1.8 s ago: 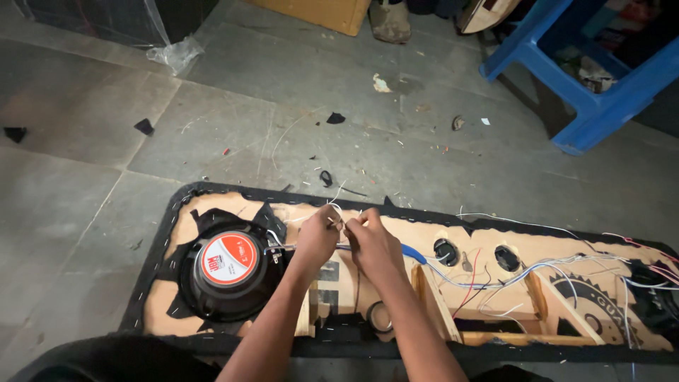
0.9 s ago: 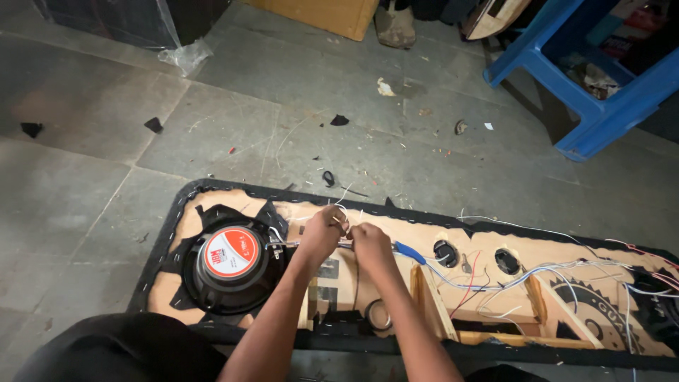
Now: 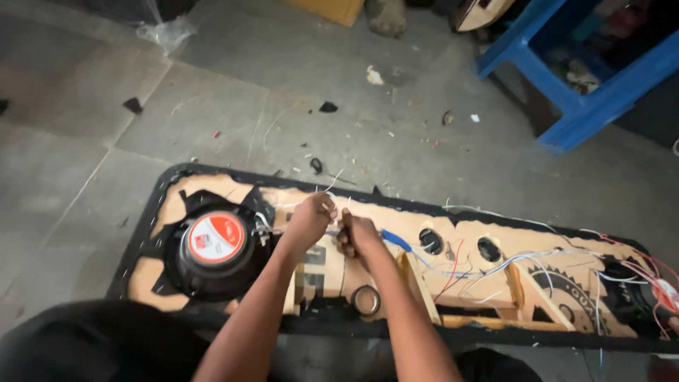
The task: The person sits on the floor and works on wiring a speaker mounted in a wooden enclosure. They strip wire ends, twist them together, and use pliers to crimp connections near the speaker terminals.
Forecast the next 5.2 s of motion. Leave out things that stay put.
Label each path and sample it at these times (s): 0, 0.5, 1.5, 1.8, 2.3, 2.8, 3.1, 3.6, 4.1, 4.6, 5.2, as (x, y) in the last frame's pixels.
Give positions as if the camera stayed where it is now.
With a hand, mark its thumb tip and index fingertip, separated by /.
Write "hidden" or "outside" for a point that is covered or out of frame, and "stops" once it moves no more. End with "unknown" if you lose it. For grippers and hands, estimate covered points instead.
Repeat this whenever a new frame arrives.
right hand: (345, 212)/(341, 228) (345, 225)/(344, 220) (344, 227)/(345, 220) (349, 218)/(344, 234) (347, 223)/(348, 212) (350, 211)/(344, 228) (346, 222)/(349, 213) (344, 223)/(343, 216) (354, 214)/(351, 223) (343, 219)/(341, 217) (346, 220)/(345, 212)

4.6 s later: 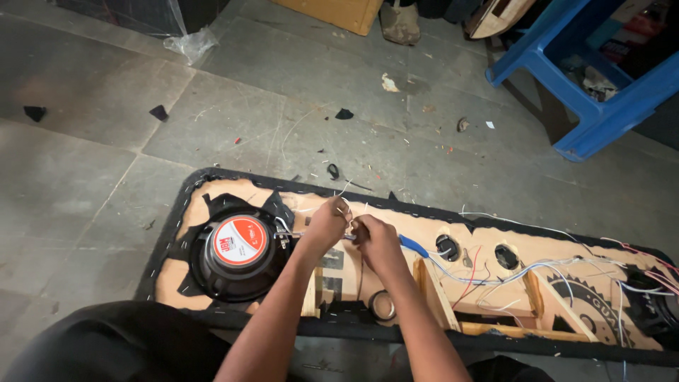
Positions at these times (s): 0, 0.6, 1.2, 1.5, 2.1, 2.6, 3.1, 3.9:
left hand: (349, 217)/(347, 217) (349, 218)/(349, 216) (351, 219)/(350, 219) (352, 216)/(351, 217) (352, 215)/(351, 217) (353, 219)/(353, 217) (356, 223)/(359, 220) (346, 218)/(349, 197)
right hand: (359, 225)/(357, 223) (361, 226)/(361, 218) (368, 223)/(371, 225) (361, 225)/(361, 226) (360, 228)/(360, 225) (364, 231)/(365, 221) (363, 218)/(364, 223) (365, 233)/(361, 229)

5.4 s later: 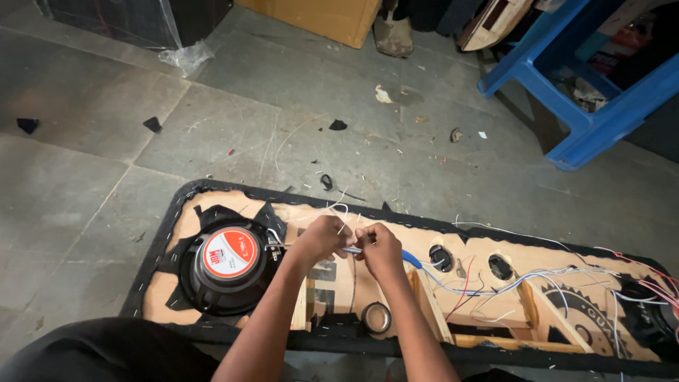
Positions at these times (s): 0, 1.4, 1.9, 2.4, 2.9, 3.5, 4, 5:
left hand: (354, 239)/(348, 233) (336, 229)/(345, 218) (340, 227)/(344, 226) (342, 228)/(344, 230) (338, 229)/(347, 224) stops
right hand: (357, 230)/(361, 238) (355, 242)/(348, 237) (356, 238)/(355, 235) (355, 233)/(356, 230) (355, 230)/(355, 236) (357, 242)/(353, 230) (360, 244)/(354, 234) (351, 239)/(352, 224)

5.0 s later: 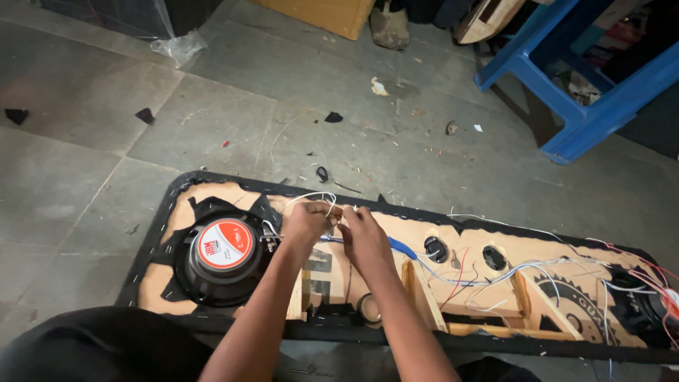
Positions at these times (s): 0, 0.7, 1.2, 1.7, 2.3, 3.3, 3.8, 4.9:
left hand: (335, 219)/(340, 213) (334, 219)/(341, 211) (329, 216)/(340, 210) (332, 217)/(334, 210) (325, 218)/(332, 211) stops
right hand: (345, 231)/(346, 216) (342, 230)/(342, 215) (347, 232)/(347, 227) (344, 226)/(339, 225) (334, 231)/(333, 223) (342, 228)/(340, 227) (341, 229)/(343, 223) (349, 224)/(345, 233)

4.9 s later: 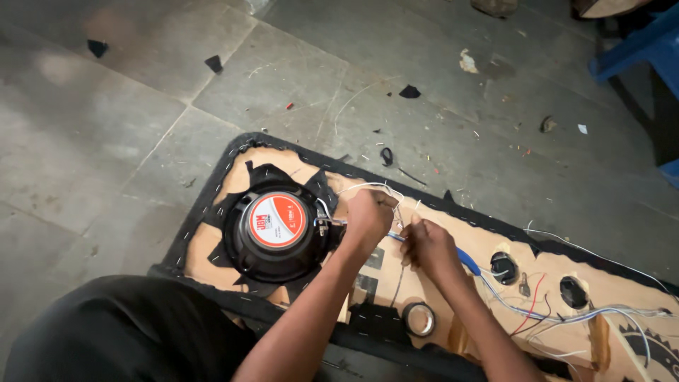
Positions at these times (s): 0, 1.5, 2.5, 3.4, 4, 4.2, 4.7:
left hand: (383, 207)/(394, 201) (386, 206)/(397, 199) (388, 205)/(398, 199) (382, 205)/(392, 199) (390, 207)/(388, 191) (400, 213)/(379, 194) (392, 202)/(394, 184)
right hand: (412, 221)/(405, 230) (408, 226)/(411, 220) (414, 212)/(410, 224) (412, 230)/(412, 220) (424, 205)/(410, 220) (420, 205)/(413, 215) (416, 216)/(418, 221)

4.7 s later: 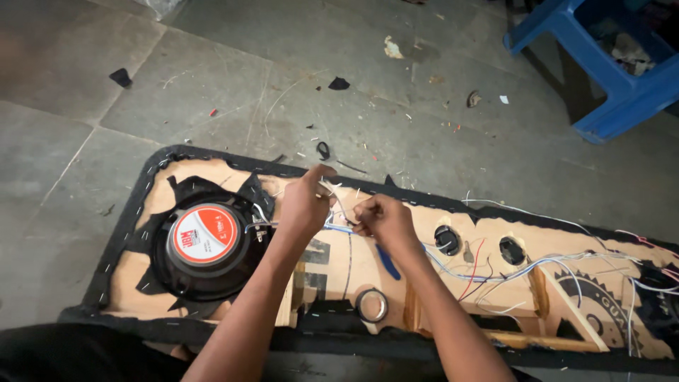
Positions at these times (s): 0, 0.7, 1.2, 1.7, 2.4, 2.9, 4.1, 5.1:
blue-handled pliers: (387, 260) (387, 260) (387, 260) (389, 276) (402, 287) (478, 254) (486, 296) (327, 313)
thin white wire: (329, 187) (330, 186) (334, 188) (328, 171) (327, 177) stops
left hand: (329, 198)/(328, 180) (332, 202)/(331, 198) (334, 200)/(332, 194) (305, 161)/(303, 163) (275, 220)/(271, 223) (271, 228)/(272, 228) (271, 204)/(280, 190) (289, 220)/(294, 221)
right hand: (355, 209)/(358, 213) (357, 203)/(354, 199) (349, 215)/(353, 204) (370, 230)/(387, 210) (390, 247)/(396, 232) (497, 224)/(494, 225) (481, 229)/(475, 218) (336, 261)/(338, 256)

